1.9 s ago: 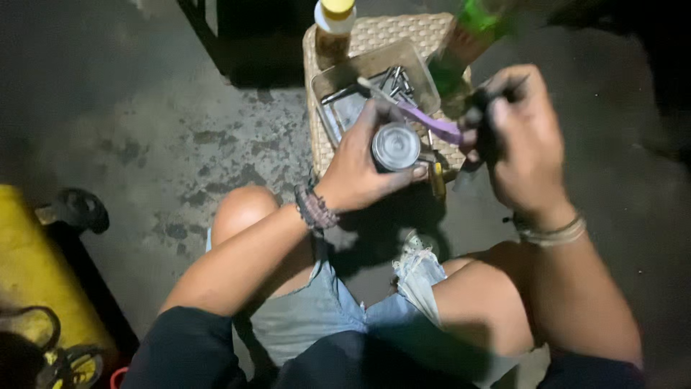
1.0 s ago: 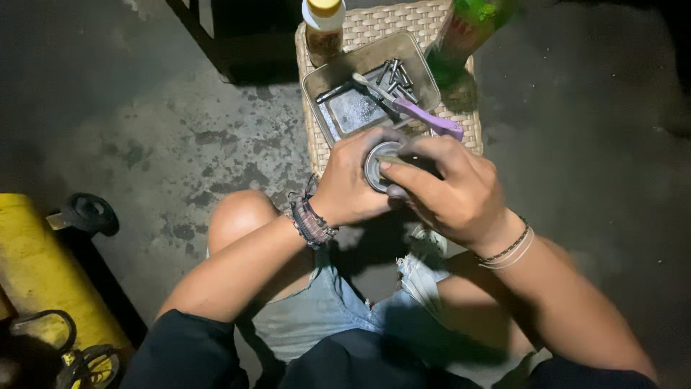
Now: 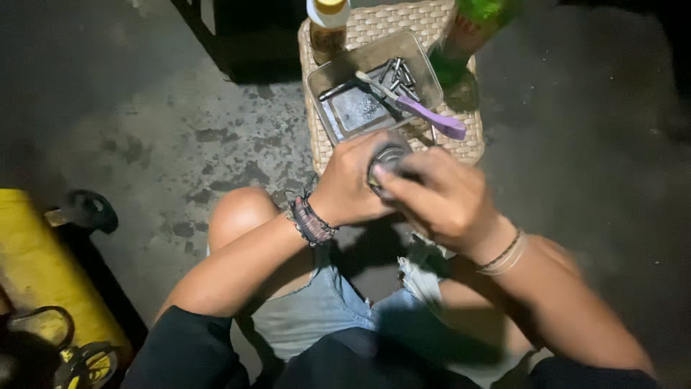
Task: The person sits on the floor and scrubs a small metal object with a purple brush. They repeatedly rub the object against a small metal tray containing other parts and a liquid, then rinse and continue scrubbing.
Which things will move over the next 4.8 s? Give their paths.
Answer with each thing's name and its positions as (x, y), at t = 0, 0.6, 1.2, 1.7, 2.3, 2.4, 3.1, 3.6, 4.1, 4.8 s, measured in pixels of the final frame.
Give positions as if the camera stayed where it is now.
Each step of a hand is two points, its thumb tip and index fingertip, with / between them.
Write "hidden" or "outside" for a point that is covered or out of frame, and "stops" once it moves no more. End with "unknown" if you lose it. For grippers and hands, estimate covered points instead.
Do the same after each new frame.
round metal piston-like part: (390, 169) (389, 170) (388, 171) (386, 170) (385, 161) (387, 169) (381, 144) (387, 162) (374, 160) (376, 155)
small dark piece of sandpaper: (378, 178) (398, 143) (395, 146) (389, 154) (395, 153) (395, 153) (437, 131) (390, 153) (363, 169) (362, 170)
left hand: (419, 186)/(405, 157) (412, 175)/(398, 155) (416, 180)/(401, 150) (411, 179)/(390, 156) (412, 175)/(398, 148) (417, 180)/(393, 153) (417, 175)/(397, 103) (418, 185)/(407, 141) (392, 173)/(391, 146) (388, 166)/(387, 145)
right hand: (383, 195)/(382, 180) (394, 173)/(384, 162) (394, 167)/(385, 156) (396, 162)/(386, 150) (374, 193)/(370, 180) (398, 161)/(391, 144) (441, 141)/(440, 121) (400, 164)/(393, 139) (382, 200)/(365, 159) (381, 202)/(364, 166)

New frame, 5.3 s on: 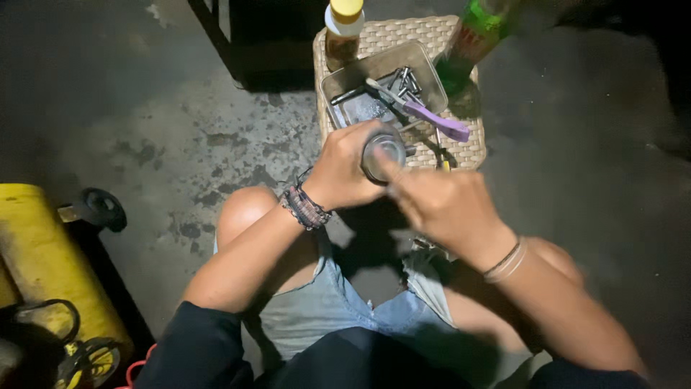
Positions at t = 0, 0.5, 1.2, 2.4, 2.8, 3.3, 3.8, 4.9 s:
round metal piston-like part: (383, 157) (387, 159) (383, 154) (383, 161) (387, 174) (382, 171) stops
small dark piece of sandpaper: hidden hidden (420, 127) (403, 142) (385, 148) (368, 155) (363, 161) hidden
left hand: (403, 171)/(398, 138) (406, 171)/(400, 139) (398, 178)/(400, 140) (406, 188)/(395, 155) (414, 198)/(405, 167) (406, 191)/(402, 165) (404, 200)/(411, 158) (397, 205)/(394, 178)
right hand: (397, 184)/(377, 159) (413, 176)/(381, 156) (436, 157)/(427, 109) (427, 177)/(410, 125) (392, 197)/(377, 139) (380, 230)/(366, 150) (388, 215)/(363, 161) (390, 241)/(357, 189)

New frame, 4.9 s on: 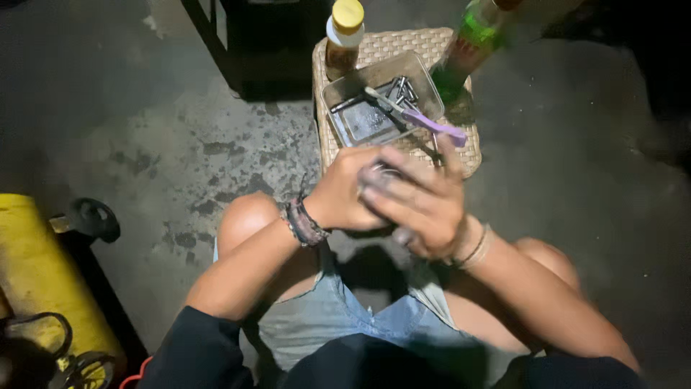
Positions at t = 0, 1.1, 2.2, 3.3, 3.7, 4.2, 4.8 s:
left hand: (400, 209)/(396, 183) (403, 182)/(389, 170) (411, 190)/(393, 163) (412, 185)/(393, 156) (402, 174)/(388, 159) (409, 180)/(394, 153) (410, 174)/(392, 153)
right hand: (396, 243)/(362, 193) (391, 236)/(365, 173) (409, 212)/(380, 145) (388, 238)/(361, 178) (390, 220)/(364, 153) (393, 212)/(374, 147) (382, 240)/(352, 189)

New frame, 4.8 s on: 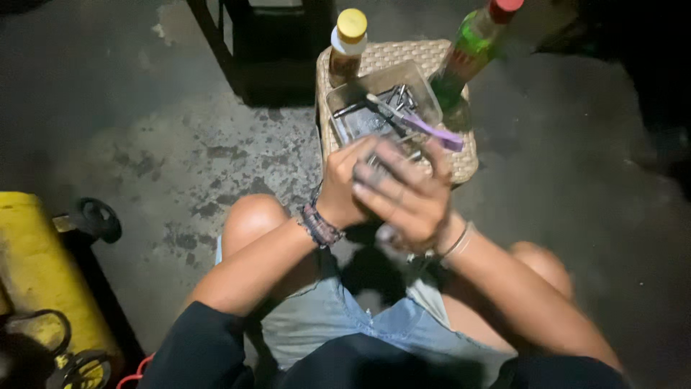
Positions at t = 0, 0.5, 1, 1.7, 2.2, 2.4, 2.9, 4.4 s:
round metal piston-like part: (380, 173) (384, 171) (391, 172) (383, 173) (391, 168) (388, 161) stops
left hand: (408, 177)/(391, 156) (408, 179)/(390, 154) (410, 196)/(403, 155) (414, 189)/(401, 158) (409, 182)/(404, 127) (414, 179)/(401, 118) (408, 162)/(388, 112) (411, 169)/(400, 142)
right hand: (381, 239)/(352, 190) (400, 201)/(380, 137) (390, 201)/(380, 147) (387, 238)/(360, 193) (389, 224)/(365, 172) (386, 232)/(364, 177) (381, 214)/(367, 160) (383, 199)/(368, 145)

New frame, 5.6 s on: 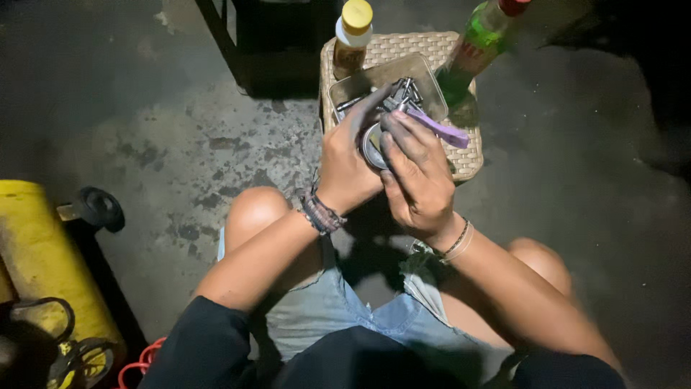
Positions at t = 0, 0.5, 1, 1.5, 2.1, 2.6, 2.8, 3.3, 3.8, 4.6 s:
round metal piston-like part: (380, 146) (377, 143) (373, 136) (370, 136) (376, 140) (376, 138) (382, 147) stops
left hand: (409, 141)/(389, 92) (402, 141)/(394, 135) (400, 145)/(390, 138) (395, 147)/(389, 138) (399, 151)/(379, 140) (394, 142)/(376, 135) (401, 159)/(379, 145) (399, 162)/(382, 152) (394, 164)/(378, 152) (393, 168)/(384, 156)
right hand: (381, 172)/(379, 138) (360, 202)/(360, 147) (352, 203)/(349, 142) (356, 204)/(348, 146) (367, 213)/(359, 147) (362, 209)/(363, 135) (365, 182)/(369, 110) (375, 187)/(371, 118) (382, 193)/(358, 135) (375, 212)/(356, 153)

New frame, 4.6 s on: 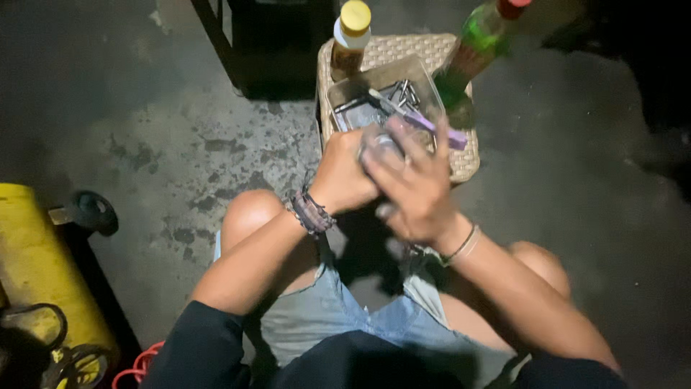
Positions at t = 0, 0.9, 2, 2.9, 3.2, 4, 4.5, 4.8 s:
round metal piston-like part: (381, 151) (387, 161) (385, 154) (385, 156) (390, 154) (373, 145) (399, 156) (391, 155)
left hand: (394, 171)/(385, 159) (398, 175)/(387, 161) (399, 170)/(388, 156) (412, 162)/(391, 147) (411, 167)/(390, 148) (396, 140)/(383, 130) (413, 176)/(404, 135) (416, 170)/(406, 144)
right hand: (377, 215)/(358, 156) (390, 193)/(375, 131) (387, 219)/(362, 164) (385, 185)/(382, 128) (379, 182)/(394, 112) (350, 226)/(350, 152) (395, 185)/(402, 127) (384, 194)/(389, 121)

